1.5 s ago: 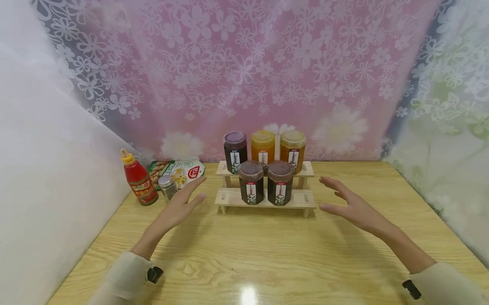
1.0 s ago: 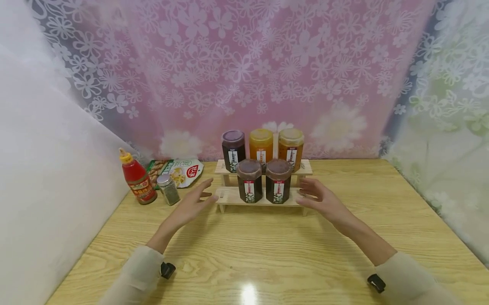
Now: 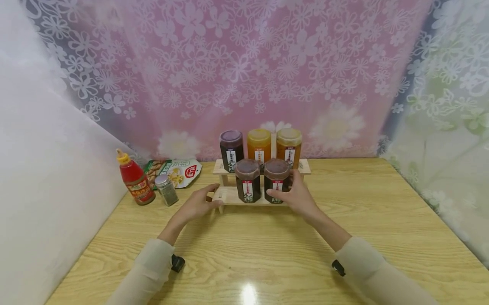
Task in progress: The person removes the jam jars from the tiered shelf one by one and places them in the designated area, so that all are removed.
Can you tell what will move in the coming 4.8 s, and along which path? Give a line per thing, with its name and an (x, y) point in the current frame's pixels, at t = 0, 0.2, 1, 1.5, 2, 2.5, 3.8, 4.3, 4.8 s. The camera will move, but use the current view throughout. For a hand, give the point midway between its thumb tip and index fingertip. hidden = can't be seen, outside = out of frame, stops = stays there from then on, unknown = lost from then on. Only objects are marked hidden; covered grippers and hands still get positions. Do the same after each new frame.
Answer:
dark red jam jar: (277, 181) (278, 182) (304, 188) (329, 184) (356, 181) (369, 184) (373, 182) stops
right hand: (281, 180) (282, 181) (307, 183) (331, 180) (359, 177) (374, 178) (381, 177) (386, 163) (382, 157)

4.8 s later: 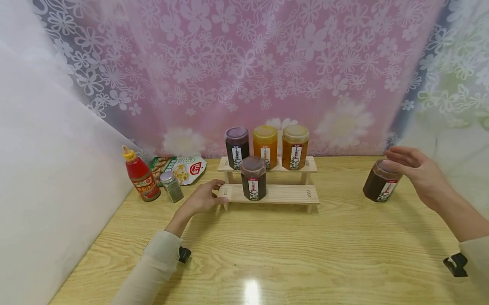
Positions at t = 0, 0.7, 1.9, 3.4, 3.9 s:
dark red jam jar: (254, 178) (254, 178) (254, 178) (264, 186) (284, 189)
right hand: (392, 156) (338, 175) (273, 181) (266, 183) (286, 186)

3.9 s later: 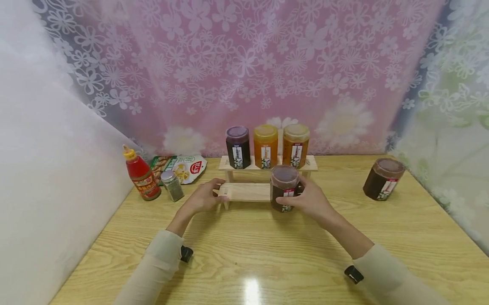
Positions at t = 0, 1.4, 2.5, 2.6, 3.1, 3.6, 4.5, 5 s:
dark red jam jar: (284, 188) (344, 185) (348, 180) (348, 180) (350, 181) (353, 177) stops
right hand: (287, 186) (352, 176) (356, 175) (356, 175) (356, 170) (349, 153) (302, 147) (297, 145)

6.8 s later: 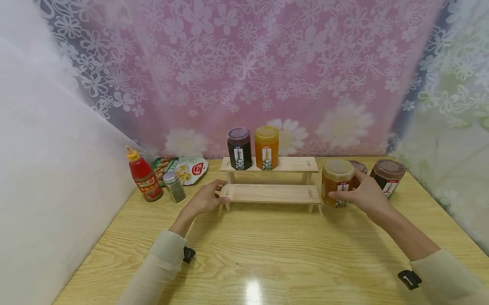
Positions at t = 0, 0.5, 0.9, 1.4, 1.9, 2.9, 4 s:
amber jam jar: (336, 183) (355, 199) (372, 201) (392, 200) (398, 201) stops
right hand: (337, 179) (358, 195) (375, 199) (392, 201) (401, 202) (410, 185) (366, 165)

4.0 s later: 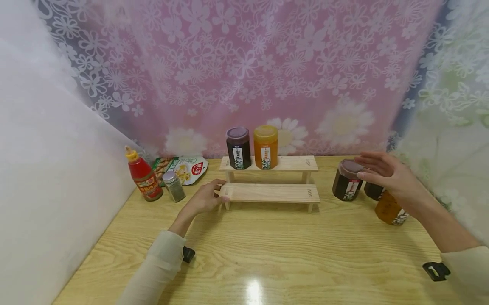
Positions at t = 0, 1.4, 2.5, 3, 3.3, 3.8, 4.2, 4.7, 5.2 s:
yellow jam jar: (265, 147) (265, 147) (272, 150) (285, 157) (291, 160) (302, 171) (321, 177) (342, 187) (348, 199)
right hand: (365, 163) (282, 152) (274, 151) (285, 158) (290, 160) (302, 170) (321, 176) (344, 183) (349, 194)

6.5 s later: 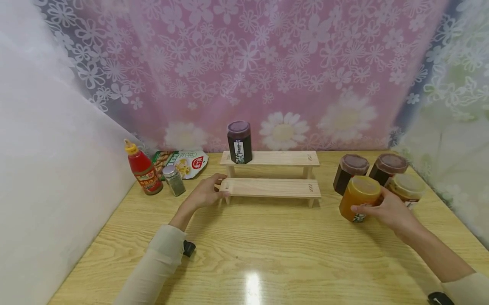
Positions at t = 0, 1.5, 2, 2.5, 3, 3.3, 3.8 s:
dark purple jam jar: (239, 142) (239, 142) (239, 142) (239, 142) (240, 142) (242, 144) (252, 150)
right hand: (362, 196) (310, 157) (277, 149) (256, 144) (243, 140) (244, 141) (254, 149)

